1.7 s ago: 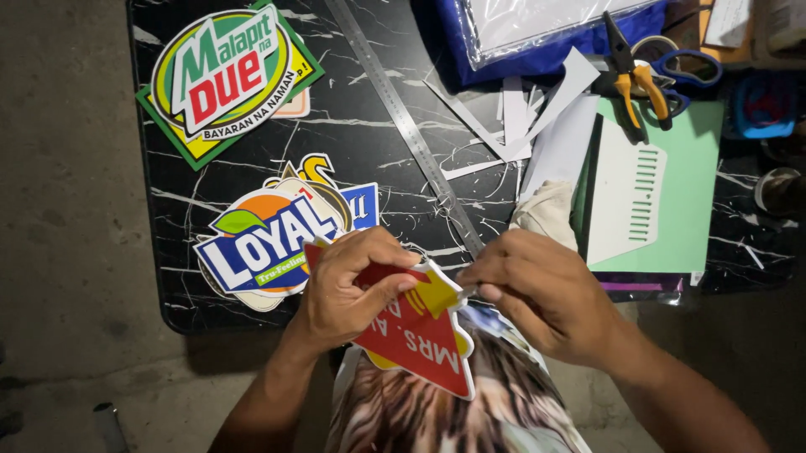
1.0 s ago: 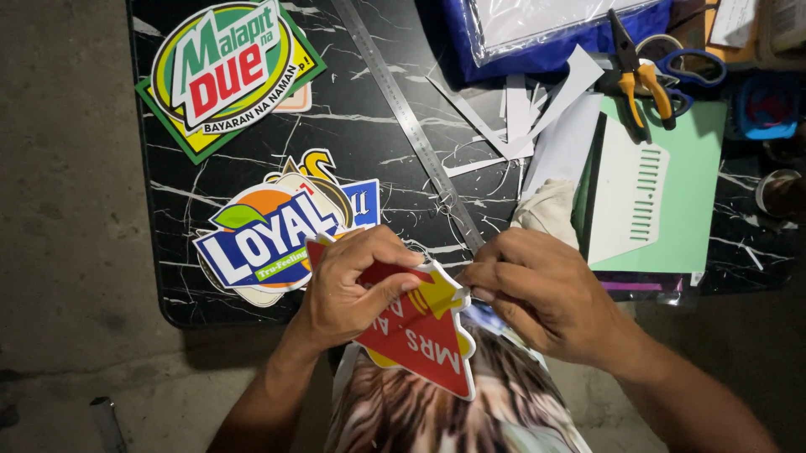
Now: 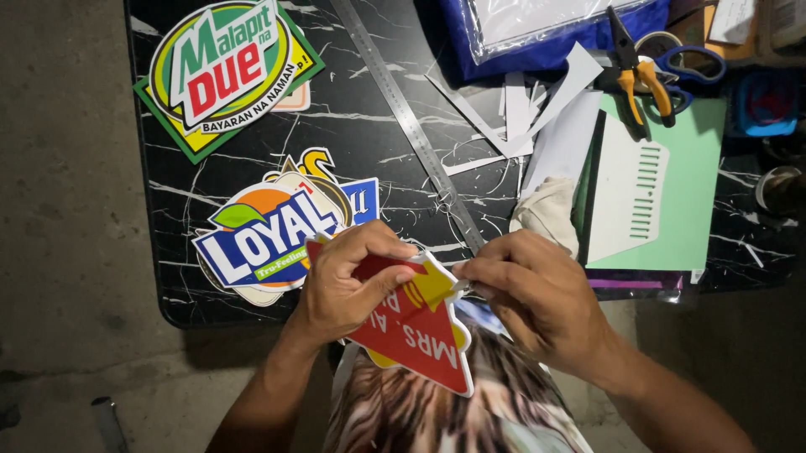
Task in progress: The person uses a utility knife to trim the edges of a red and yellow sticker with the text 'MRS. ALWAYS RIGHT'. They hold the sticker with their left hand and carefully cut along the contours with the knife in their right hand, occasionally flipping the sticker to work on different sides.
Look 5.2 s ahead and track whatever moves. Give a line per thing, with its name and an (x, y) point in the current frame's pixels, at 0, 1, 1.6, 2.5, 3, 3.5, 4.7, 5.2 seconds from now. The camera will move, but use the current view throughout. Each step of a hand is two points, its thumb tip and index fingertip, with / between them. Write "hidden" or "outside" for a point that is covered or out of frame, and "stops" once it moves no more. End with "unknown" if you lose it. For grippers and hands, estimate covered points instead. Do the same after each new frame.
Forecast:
yellow and black utility knife: (470, 286) (466, 290) (468, 292) (487, 259) (467, 222) (454, 222) (461, 232) (457, 232)
left hand: (410, 273)/(407, 255) (412, 273)/(409, 255) (413, 273)/(410, 257) (399, 253)/(398, 234) (391, 230)/(397, 210) (392, 234)/(398, 208) (391, 239)/(395, 213) (389, 241)/(396, 216)
right hand: (486, 293)/(465, 267) (486, 292)/(467, 270) (488, 296)/(467, 275) (496, 260)/(475, 245) (473, 210)/(447, 209) (457, 222)/(447, 216) (468, 232)/(451, 230) (462, 233)/(446, 219)

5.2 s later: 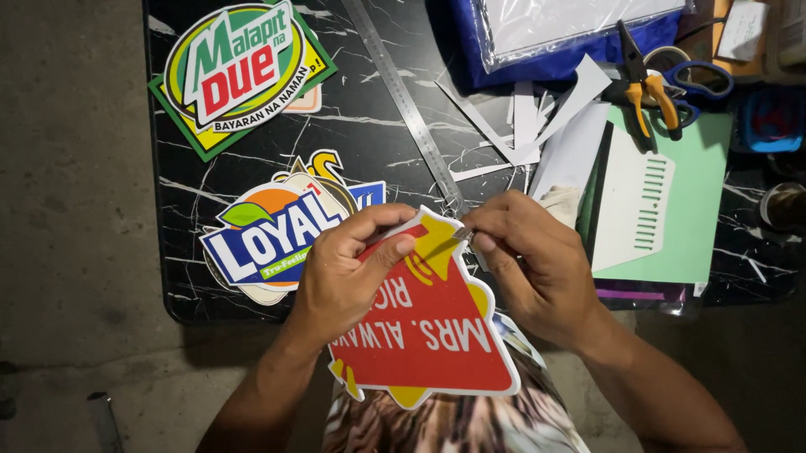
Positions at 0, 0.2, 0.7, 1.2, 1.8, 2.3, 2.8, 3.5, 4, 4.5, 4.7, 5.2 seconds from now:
yellow and black utility knife: (477, 235) (477, 236) (477, 239) (474, 237) (474, 239) (476, 241) (474, 238) (464, 248) (468, 262) (486, 249) (510, 249) (524, 237)
right hand: (482, 236)/(467, 222) (480, 238)/(467, 227) (483, 238)/(466, 230) (482, 237)/(465, 226) (480, 241)/(465, 231) (481, 240)/(469, 228) (484, 241)/(467, 223) (468, 252)/(464, 227) (468, 260)/(464, 239) (489, 250)/(480, 241) (499, 263)/(480, 243) (501, 253)/(491, 254)

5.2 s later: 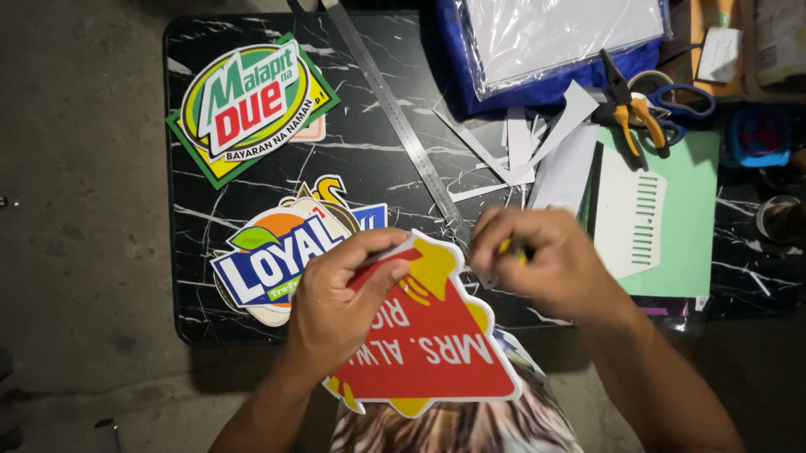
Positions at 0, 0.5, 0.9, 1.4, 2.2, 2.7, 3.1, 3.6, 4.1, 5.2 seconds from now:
red and yellow 'MRS. ALWAYS RIGHT' sticker: (418, 336) (416, 309) (437, 313) (415, 239) (439, 288) (452, 296) (452, 303) (460, 307) (457, 301) (453, 294)
yellow and black utility knife: (514, 250) (558, 257) (512, 278) (526, 252) (657, 282) (608, 321) (521, 341) (504, 371) (493, 349) (485, 349)
left hand: (403, 267)/(401, 241) (389, 254)/(379, 234) (410, 307)/(423, 280) (375, 223)/(380, 240) (371, 293)/(401, 260) (411, 360)/(418, 302) (415, 372)/(420, 327) (428, 390)/(426, 338) (456, 381)/(427, 342) (456, 380)/(426, 338)
right hand: (493, 267)/(484, 267) (507, 273)/(513, 226) (470, 311)/(463, 296) (431, 295)/(409, 251) (708, 265)/(706, 208) (639, 317)/(583, 275) (522, 369)/(504, 324) (492, 390)/(517, 358) (501, 342)/(464, 313) (485, 343)/(455, 313)

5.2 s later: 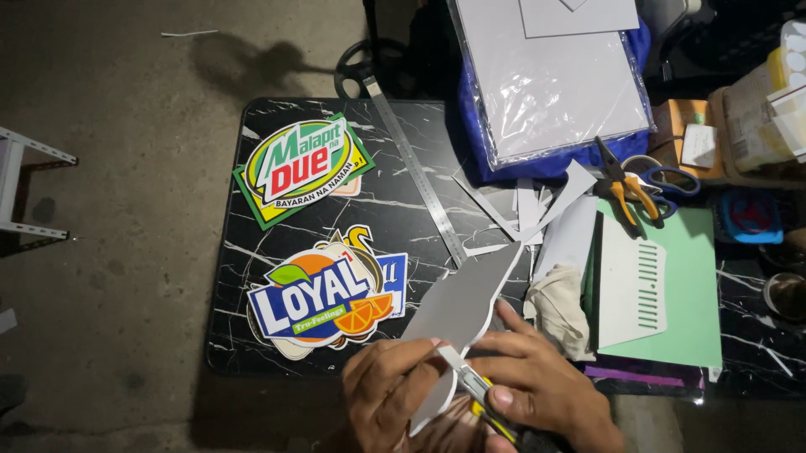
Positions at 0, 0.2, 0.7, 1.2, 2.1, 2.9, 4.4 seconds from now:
red and yellow 'MRS. ALWAYS RIGHT' sticker: (458, 322) (452, 320) (460, 331) (456, 348) (447, 354) (444, 356) (451, 345)
yellow and black utility knife: (491, 404) (529, 400) (483, 419) (479, 423) (490, 424) (497, 411) (531, 396)
left hand: (462, 400)/(437, 357) (433, 388)/(429, 342) (450, 394)/(434, 354) (447, 404)/(434, 375) (451, 399)/(435, 386) (439, 417)/(435, 369) (432, 401)/(432, 353)
right hand: (490, 395)/(463, 370) (561, 404)/(519, 370) (488, 435)/(484, 382) (492, 442)/(484, 389) (505, 444)/(491, 385) (508, 429)/(492, 369) (506, 393)/(534, 368)

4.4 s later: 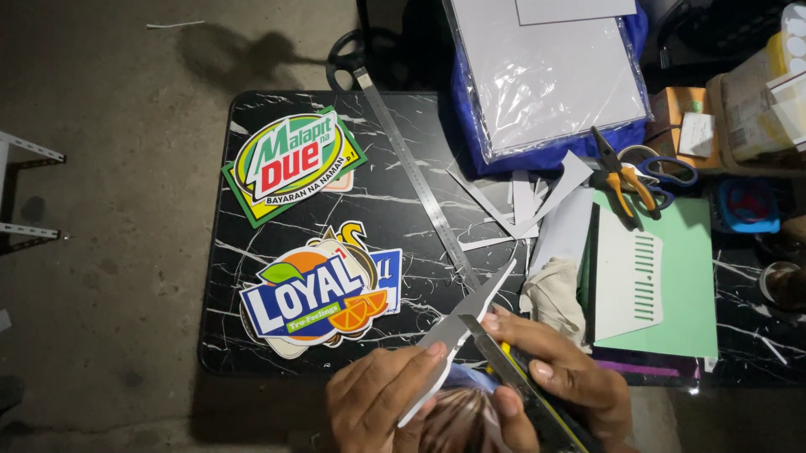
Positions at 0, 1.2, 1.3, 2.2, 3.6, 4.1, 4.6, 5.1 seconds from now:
red and yellow 'MRS. ALWAYS RIGHT' sticker: (450, 337) (447, 331) (445, 336) (448, 337) (450, 323) (444, 329) (449, 326) (453, 300)
yellow and black utility knife: (531, 389) (520, 393) (520, 390) (530, 390) (537, 387) (602, 357) (543, 372) (537, 375)
left hand: (430, 396)/(430, 346) (426, 391)/(424, 345) (426, 393)/(424, 347) (428, 398)/(426, 352) (425, 381)/(428, 333) (400, 323)/(407, 321) (402, 326)/(412, 317) (435, 359)/(431, 318)
right hand: (506, 385)/(535, 361) (491, 384)/(520, 360) (512, 407)/(534, 370) (506, 391)/(540, 362) (493, 368)/(530, 343) (557, 322)/(586, 297) (502, 357)/(534, 319) (506, 368)/(519, 336)

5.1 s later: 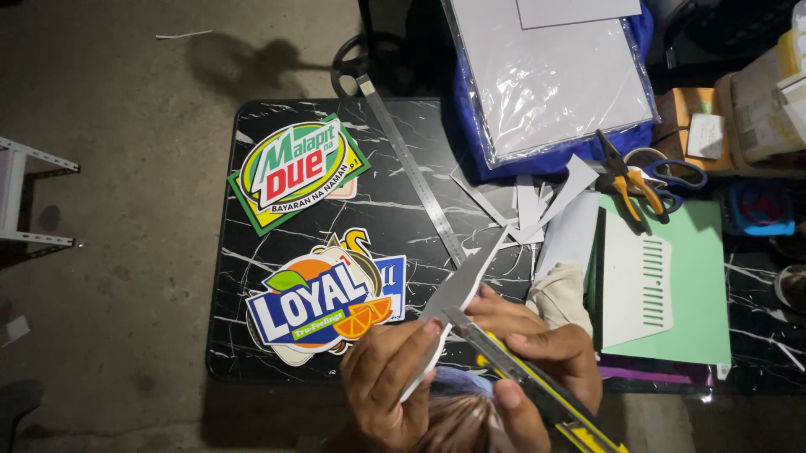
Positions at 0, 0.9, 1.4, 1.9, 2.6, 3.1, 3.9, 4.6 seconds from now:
red and yellow 'MRS. ALWAYS RIGHT' sticker: (451, 307) (447, 312) (444, 311) (445, 311) (445, 313) (450, 324) (462, 356) (469, 363)
yellow and black utility knife: (535, 385) (530, 397) (526, 399) (527, 401) (523, 409) (581, 381) (555, 350) (484, 248)
left hand: (432, 367)/(428, 324) (433, 372)/(430, 332) (425, 367)/(426, 335) (428, 371)/(427, 336) (429, 372)/(425, 337) (407, 352)/(419, 321) (392, 310)/(415, 320) (408, 311)/(428, 315)
right hand: (504, 377)/(518, 344) (506, 382)/(517, 358) (498, 384)/(512, 351) (498, 385)/(512, 354) (494, 393)/(509, 361) (554, 402)/(579, 328) (509, 323)/(527, 291) (433, 280)/(419, 237)

